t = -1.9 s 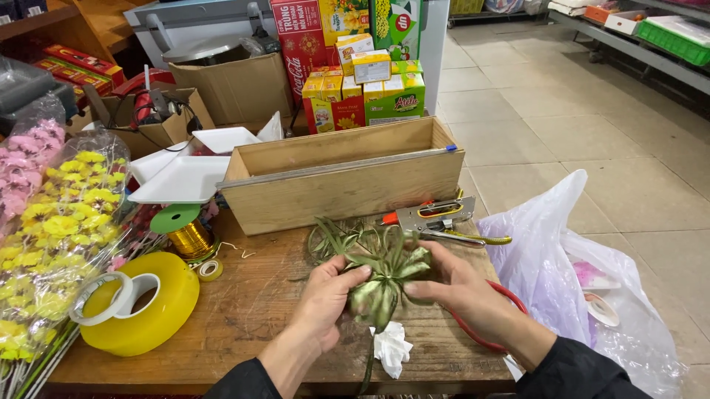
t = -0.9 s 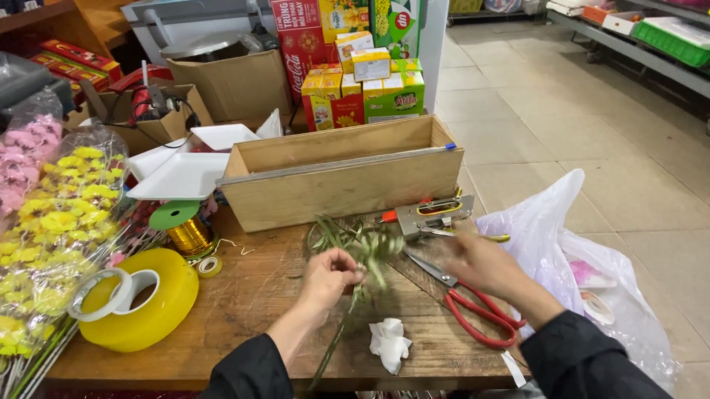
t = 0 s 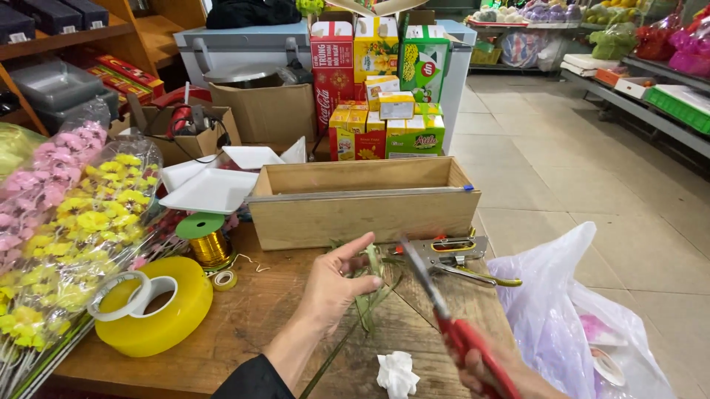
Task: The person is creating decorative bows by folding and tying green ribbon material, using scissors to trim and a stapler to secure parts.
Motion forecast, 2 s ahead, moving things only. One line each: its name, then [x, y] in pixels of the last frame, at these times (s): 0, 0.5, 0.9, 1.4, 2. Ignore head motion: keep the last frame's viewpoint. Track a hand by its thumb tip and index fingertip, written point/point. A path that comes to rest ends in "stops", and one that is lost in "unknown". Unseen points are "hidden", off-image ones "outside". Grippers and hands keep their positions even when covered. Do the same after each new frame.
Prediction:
green ribbon bow: [373, 279] [371, 286] [370, 287] [373, 292] [374, 307]
red-handled scissors: [449, 325] [426, 335] [424, 336] [416, 328] [427, 329]
left hand: [381, 285]/[372, 235] [381, 294]/[371, 236] [380, 294]/[369, 235] [389, 296]/[377, 241] [390, 300]/[378, 243]
right hand: [466, 329]/[443, 343] [456, 357]/[419, 353] [458, 357]/[422, 348] [463, 349]/[400, 340] [467, 340]/[427, 362]

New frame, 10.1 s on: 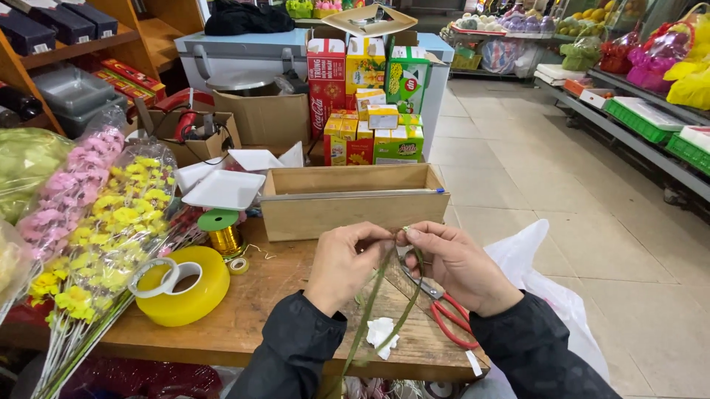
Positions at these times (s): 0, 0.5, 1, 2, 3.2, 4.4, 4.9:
long green ribbon strip: [399, 239] [401, 227] [414, 227] [410, 262] [414, 268] [407, 270] [415, 277]
left hand: [390, 243]/[396, 243] [377, 241]/[378, 241] [384, 258]/[399, 256] [409, 271]/[413, 270] [410, 273]/[402, 249] [408, 279]/[414, 266] [414, 292]/[418, 272]
right hand: [410, 234]/[405, 240] [432, 228]/[422, 238] [436, 213]/[432, 203] [418, 261]/[407, 261] [420, 274]/[419, 271] [411, 289]/[409, 277] [421, 280]/[409, 278]

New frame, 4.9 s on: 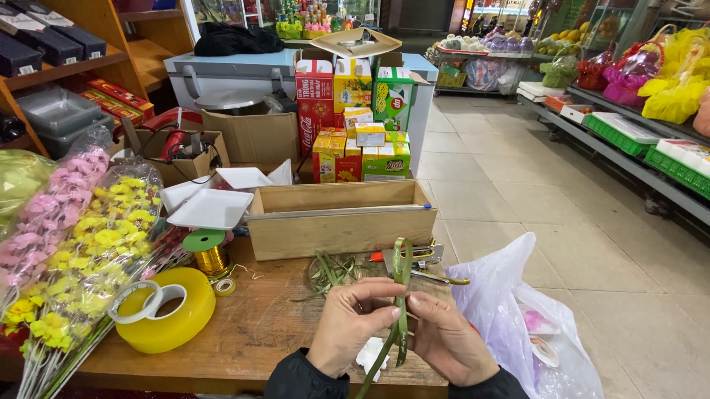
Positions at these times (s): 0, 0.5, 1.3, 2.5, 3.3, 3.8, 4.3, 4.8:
long green ribbon strip: [402, 297] [402, 296] [421, 284] [346, 316] [408, 395] [377, 333] [394, 336] [384, 338]
left hand: [401, 313]/[404, 292] [400, 314]/[405, 292] [400, 314]/[382, 267] [289, 174]/[291, 165] [402, 350]/[414, 361] [362, 315]/[362, 301] [366, 339]/[367, 315] [368, 343]/[369, 312]
right hand: [407, 300]/[396, 298] [409, 300]/[395, 297] [422, 275]/[417, 284] [395, 357]/[384, 382] outside [385, 339]/[375, 335] [389, 326]/[391, 335] [376, 333]/[374, 334]

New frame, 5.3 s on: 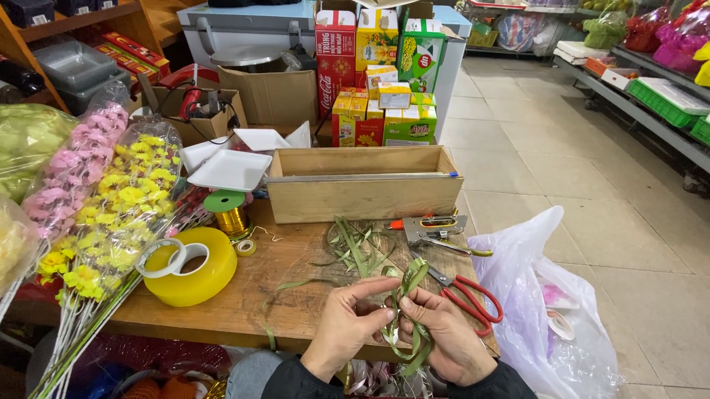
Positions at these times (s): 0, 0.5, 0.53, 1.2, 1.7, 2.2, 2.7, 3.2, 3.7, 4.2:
long green ribbon strip: [408, 307] [407, 302] [406, 303] [453, 305] [457, 301] [456, 300] [447, 303] [443, 299] [477, 291] [446, 302]
left hand: [393, 314]/[400, 284] [394, 316]/[399, 283] [394, 317]/[401, 283] [414, 324]/[408, 298] [397, 309]/[404, 297] [407, 301]/[408, 299] [403, 306]/[412, 282] [401, 306]/[398, 279] [389, 298]/[402, 293] [403, 308]/[414, 292]
right hand: [401, 301]/[402, 305] [399, 302]/[394, 287] [399, 303]/[395, 291] [441, 301]/[445, 294] [445, 295]/[448, 287] [445, 296]/[446, 284] [439, 296]/[437, 291] [434, 293]/[437, 283] [464, 282]/[466, 269] [433, 295]/[430, 297]

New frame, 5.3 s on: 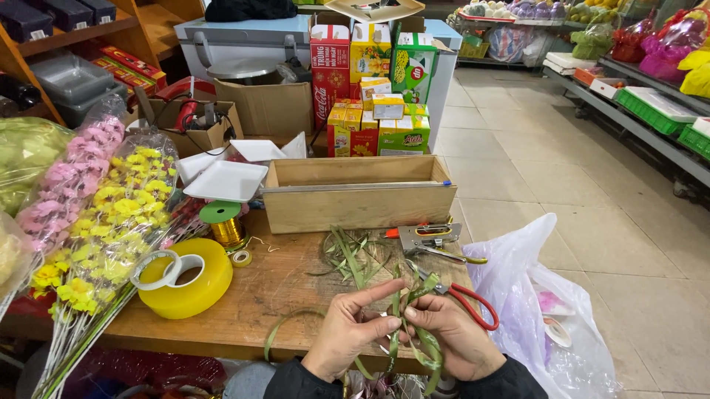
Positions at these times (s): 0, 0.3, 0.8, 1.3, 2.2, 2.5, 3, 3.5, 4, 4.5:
long green ribbon strip: [412, 316] [408, 313] [408, 310] [441, 290] [441, 293] [427, 323] [421, 326] [415, 327] [409, 328] [407, 325]
left hand: [401, 323]/[403, 282] [400, 320]/[404, 282] [397, 318]/[410, 280] [386, 320]/[387, 317] [365, 333]/[377, 330] [342, 325]/[344, 330] [374, 308]/[358, 307] [390, 331]/[395, 305] [393, 335]/[396, 299] [395, 336]/[396, 296]
right hand: [404, 313]/[404, 312] [403, 312]/[404, 311] [402, 305]/[399, 282] [438, 278]/[445, 274] [440, 288]/[440, 273] [417, 321]/[416, 316] [409, 316]/[412, 311] [403, 315]/[402, 313] [396, 317]/[394, 315] [396, 315]/[394, 309]

